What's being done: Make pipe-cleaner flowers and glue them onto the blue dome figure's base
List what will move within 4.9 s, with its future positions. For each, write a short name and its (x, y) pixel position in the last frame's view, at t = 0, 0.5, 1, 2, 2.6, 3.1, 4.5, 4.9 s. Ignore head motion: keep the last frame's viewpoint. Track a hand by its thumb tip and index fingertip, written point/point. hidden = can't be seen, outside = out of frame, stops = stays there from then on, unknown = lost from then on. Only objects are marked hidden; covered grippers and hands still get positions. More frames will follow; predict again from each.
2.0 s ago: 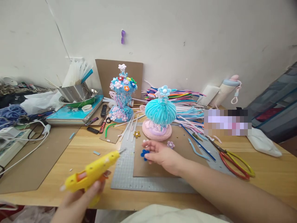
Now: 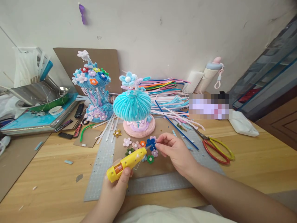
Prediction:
yellow hot glue gun: (127, 164) (127, 164) (127, 165) (121, 165) stops
royal blue pipe-cleaner flower: (151, 144) (151, 145) (151, 144) (149, 123) (148, 125) stops
left hand: (129, 165)/(132, 174) (129, 165)/(133, 170) (130, 166)/(133, 172) (122, 166)/(128, 162) (122, 166)/(128, 163) (123, 166)/(129, 163) stops
right hand: (155, 145)/(157, 143) (155, 146)/(157, 143) (155, 145)/(158, 143) (152, 127)/(150, 125) (152, 125)/(151, 124) (148, 126)/(148, 126) (148, 126)/(149, 125) (148, 126)/(151, 121)

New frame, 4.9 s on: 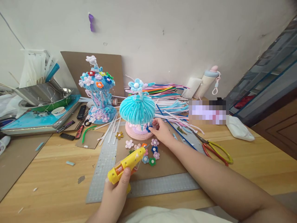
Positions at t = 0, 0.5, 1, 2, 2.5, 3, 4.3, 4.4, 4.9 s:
yellow hot glue gun: (127, 165) (109, 168) (106, 169) (99, 172) stops
left hand: (130, 165)/(134, 163) (110, 169)/(119, 166) unknown
right hand: (150, 128)/(152, 124) (150, 128)/(152, 124) (150, 128)/(152, 125) (151, 126)/(152, 125) (158, 127)/(153, 130) (156, 129)/(151, 133) (154, 130)/(150, 132) (152, 133)/(149, 133) (147, 136)/(147, 136)

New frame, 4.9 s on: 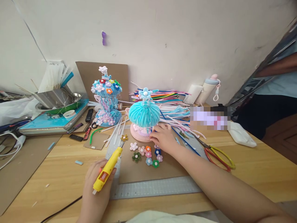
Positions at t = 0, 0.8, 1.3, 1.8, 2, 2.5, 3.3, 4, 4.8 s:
dark olive green pipe-cleaner flower: (136, 157) (136, 157) (136, 157) (136, 157) (136, 157) (136, 157) (147, 137) (142, 133) (141, 131)
right hand: (151, 139)/(151, 139) (159, 138)/(158, 139) (162, 160)/(161, 161) (164, 146)/(160, 149) (163, 147)/(156, 147) (146, 149)/(143, 149) (148, 136)/(149, 139) (149, 142)/(143, 141) (149, 145)/(141, 135)

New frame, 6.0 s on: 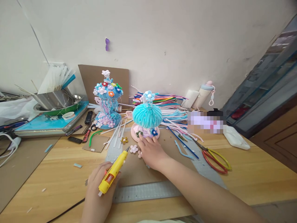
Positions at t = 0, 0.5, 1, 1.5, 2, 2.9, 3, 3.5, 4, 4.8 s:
dark olive green pipe-cleaner flower: (139, 134) (139, 134) (139, 134) (138, 135) (135, 160) stops
peach pink pipe-cleaner flower: (140, 154) (140, 154) (140, 154) (140, 154) (140, 154) (140, 154) (141, 154) (141, 157) (140, 134) (139, 136)
right hand: (140, 152)/(139, 144) (149, 144)/(145, 143) (158, 139)/(155, 140) (141, 134)/(142, 135) (151, 146)/(152, 149) (145, 149)/(143, 149) (144, 150)/(143, 151) (140, 155)/(143, 155) (141, 131)/(143, 134) (140, 146)/(137, 135)

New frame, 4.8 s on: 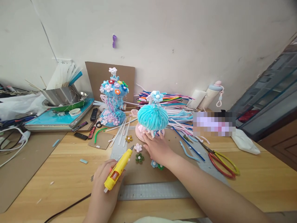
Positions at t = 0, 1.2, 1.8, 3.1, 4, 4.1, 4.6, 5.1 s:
yellow hot glue gun: (118, 169) (188, 179) (199, 165) (196, 166) stops
dark olive green pipe-cleaner flower: (140, 158) (140, 158) (140, 158) (146, 132) stops
peach pink pipe-cleaner flower: (144, 135) (152, 134) stops
left hand: (121, 171)/(121, 167) (161, 212)/(184, 178) (138, 142)/(137, 143) (147, 132)/(143, 133) (143, 131)/(141, 134) (144, 132)/(141, 135) stops
right hand: (145, 145)/(142, 134) (178, 198)/(169, 180) (195, 168)/(189, 160) (192, 171)/(186, 164) stops

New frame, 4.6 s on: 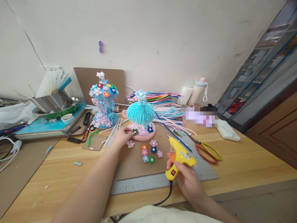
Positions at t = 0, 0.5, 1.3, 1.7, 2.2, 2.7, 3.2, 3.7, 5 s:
yellow hot glue gun: (180, 157) (179, 157) (178, 156) (179, 156) (175, 148) (159, 145) (161, 154) stops
dark olive green pipe-cleaner flower: (135, 132) (135, 132) (135, 131) (136, 132) (136, 132) (135, 131) (138, 141) stops
left hand: (134, 133)/(132, 133) (134, 133)/(133, 132) (132, 131)/(132, 131) (133, 131)/(133, 131) (138, 134)/(136, 133) (137, 134)/(136, 134) (139, 142)/(137, 143) stops
right hand: (176, 161)/(171, 155) (175, 161)/(171, 156) (174, 161)/(170, 156) (174, 161)/(170, 156) (172, 148)/(168, 147) (155, 145)/(152, 144) (159, 151)/(153, 159) (159, 153)/(156, 162) (158, 154)/(155, 162)

